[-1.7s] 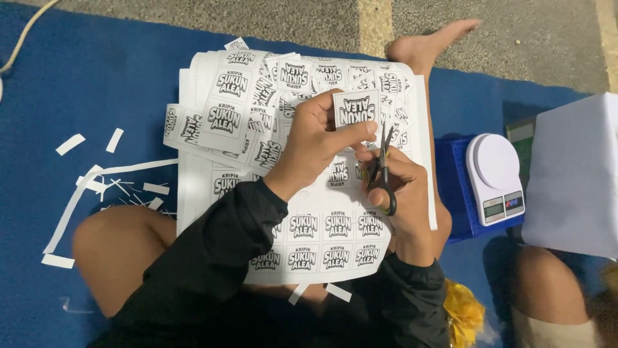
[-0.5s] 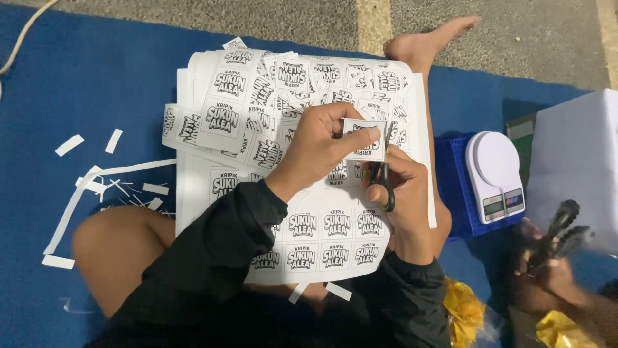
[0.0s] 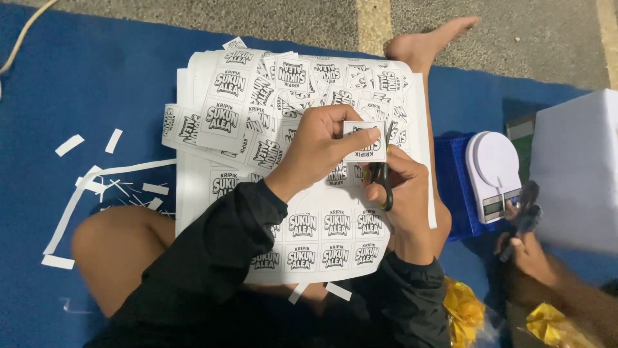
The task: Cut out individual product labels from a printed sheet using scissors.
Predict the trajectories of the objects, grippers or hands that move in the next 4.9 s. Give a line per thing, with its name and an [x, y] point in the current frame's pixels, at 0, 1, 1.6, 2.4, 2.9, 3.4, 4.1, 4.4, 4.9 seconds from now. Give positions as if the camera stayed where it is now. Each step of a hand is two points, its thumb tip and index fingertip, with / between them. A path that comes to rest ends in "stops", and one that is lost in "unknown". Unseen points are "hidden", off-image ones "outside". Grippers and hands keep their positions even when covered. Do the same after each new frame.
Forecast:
square printed paper label: [365, 141] [364, 140] [353, 119] [355, 118] [358, 131] [358, 131] [355, 116] [359, 119] [355, 130]
left hand: [371, 132]/[364, 139] [370, 133]/[366, 138] [372, 126]/[373, 121] [370, 119]/[373, 123] [372, 135]/[374, 139] [371, 138]/[373, 140] [371, 134]/[367, 114] [373, 124]/[371, 111] [372, 130]/[372, 135]
right hand: [365, 195]/[364, 169] [358, 188]/[367, 173] [372, 180]/[368, 160] [364, 191]/[362, 167] [362, 190]/[361, 167] [359, 186]/[364, 169] [371, 183]/[369, 168] [367, 181]/[367, 168] [360, 190]/[361, 169]

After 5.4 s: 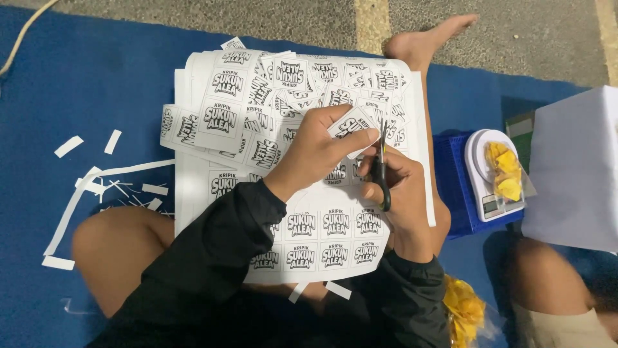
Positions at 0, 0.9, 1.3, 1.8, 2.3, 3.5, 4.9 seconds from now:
black-handled scissors: [380, 161] [387, 158] [384, 162] [383, 162] [383, 163] [391, 160] [407, 155]
square printed paper label: [354, 130] [349, 113] [346, 119] [359, 125] [356, 131] [356, 116] [361, 115]
left hand: [365, 132]/[365, 137] [365, 123]/[357, 133] [370, 130]/[360, 121] [367, 128]/[368, 127] [365, 128]/[365, 135] [369, 130]/[361, 119] [375, 120]/[375, 115]
right hand: [355, 191]/[360, 171] [365, 182]/[367, 168] [361, 188]/[363, 172] [360, 186]/[362, 174] [360, 188]/[362, 172] [372, 181]/[368, 170] [385, 172]/[385, 157]

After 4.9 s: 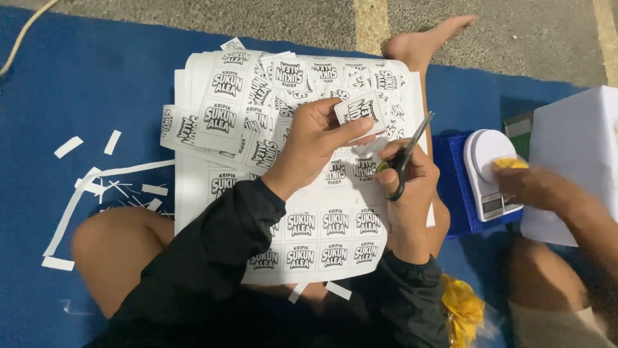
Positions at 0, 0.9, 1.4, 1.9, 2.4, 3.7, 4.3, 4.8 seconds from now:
black-handled scissors: [406, 155] [414, 143] [397, 147] [396, 147] [387, 151] [383, 152] [395, 149] [385, 155]
square printed paper label: [360, 115] [378, 126] [378, 126] [378, 126] hidden hidden hidden hidden
square printed paper label: hidden [319, 147] [319, 147] [321, 149] [366, 111] [359, 115] [351, 111] [355, 109]
left hand: [374, 121]/[373, 115] [275, 60]/[271, 41] [327, 163]/[317, 127] [329, 161]/[322, 144] [379, 106]/[378, 100] [382, 124]/[368, 109] [375, 111]/[365, 103] [372, 104]/[367, 126]
right hand: [384, 172]/[384, 157] [390, 138]/[396, 138] [367, 140]/[380, 149] [365, 144]/[377, 152] [352, 164]/[367, 144] [362, 179]/[360, 147] [371, 171]/[372, 147] [365, 179]/[366, 150]

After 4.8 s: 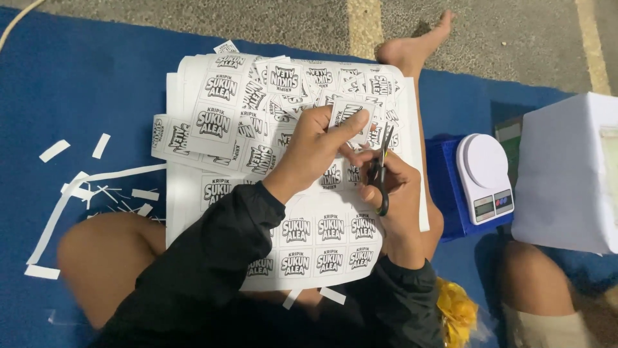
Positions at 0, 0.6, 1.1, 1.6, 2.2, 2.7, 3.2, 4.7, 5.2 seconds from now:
square printed paper label: [350, 121] [352, 130] [356, 138] [355, 137] [350, 126] [365, 114] [357, 118] stops
left hand: [368, 116]/[363, 138] [365, 126]/[365, 137] [366, 135]/[364, 145] [364, 137]/[362, 145] [369, 133]/[372, 119] [361, 123]/[358, 129] [372, 134]/[360, 116] [373, 137]/[366, 118] [371, 135]/[365, 116]
right hand: [360, 192]/[360, 161] [364, 195]/[359, 164] [358, 197]/[360, 170] [355, 197]/[359, 171] [371, 186]/[365, 156] [361, 185]/[359, 158] [358, 196]/[355, 165] [354, 202]/[353, 170] [348, 203]/[354, 176]

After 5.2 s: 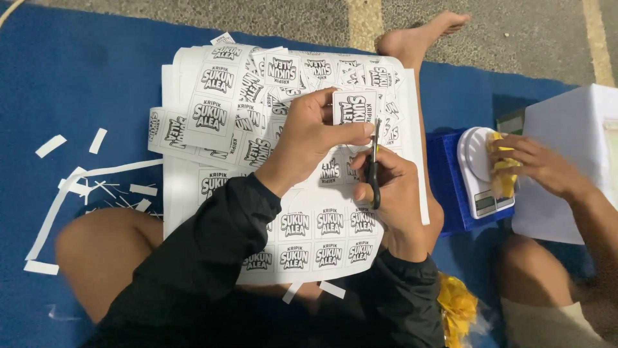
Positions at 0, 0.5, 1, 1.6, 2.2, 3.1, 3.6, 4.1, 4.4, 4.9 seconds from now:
right hand: [348, 198]/[354, 170] [365, 197]/[357, 164] [357, 199]/[355, 166] [351, 197]/[355, 167] [351, 195]/[356, 171] [359, 199]/[356, 168] [359, 196]/[357, 167] [364, 196]/[356, 165] [363, 200]/[356, 166] [353, 196]/[355, 166]

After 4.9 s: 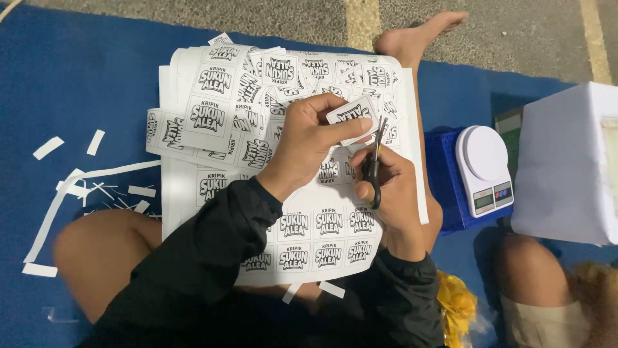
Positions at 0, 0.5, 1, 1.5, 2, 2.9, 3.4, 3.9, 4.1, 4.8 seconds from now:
black-handled scissors: [375, 159] [405, 150] [405, 148] [408, 147] [402, 149] [401, 149] [401, 149] [402, 147] [403, 147] [398, 145]
square printed paper label: [352, 120] [348, 112] [368, 130] stops
long strip of printed labels: [210, 98] [210, 98] [210, 98] [210, 98] [210, 98] [210, 98] [243, 108] [241, 102] [223, 113] [251, 152]
left hand: [370, 122]/[359, 115] [367, 115]/[360, 106] [362, 98]/[346, 57] unknown
right hand: [352, 194]/[353, 165] [388, 172]/[379, 153] [388, 142]/[383, 151] [393, 138]/[386, 150] [387, 139]/[383, 150] [380, 136]/[382, 147] [378, 135]/[380, 147] [381, 134]/[382, 147] [380, 134]/[382, 147] [376, 133]/[380, 147]

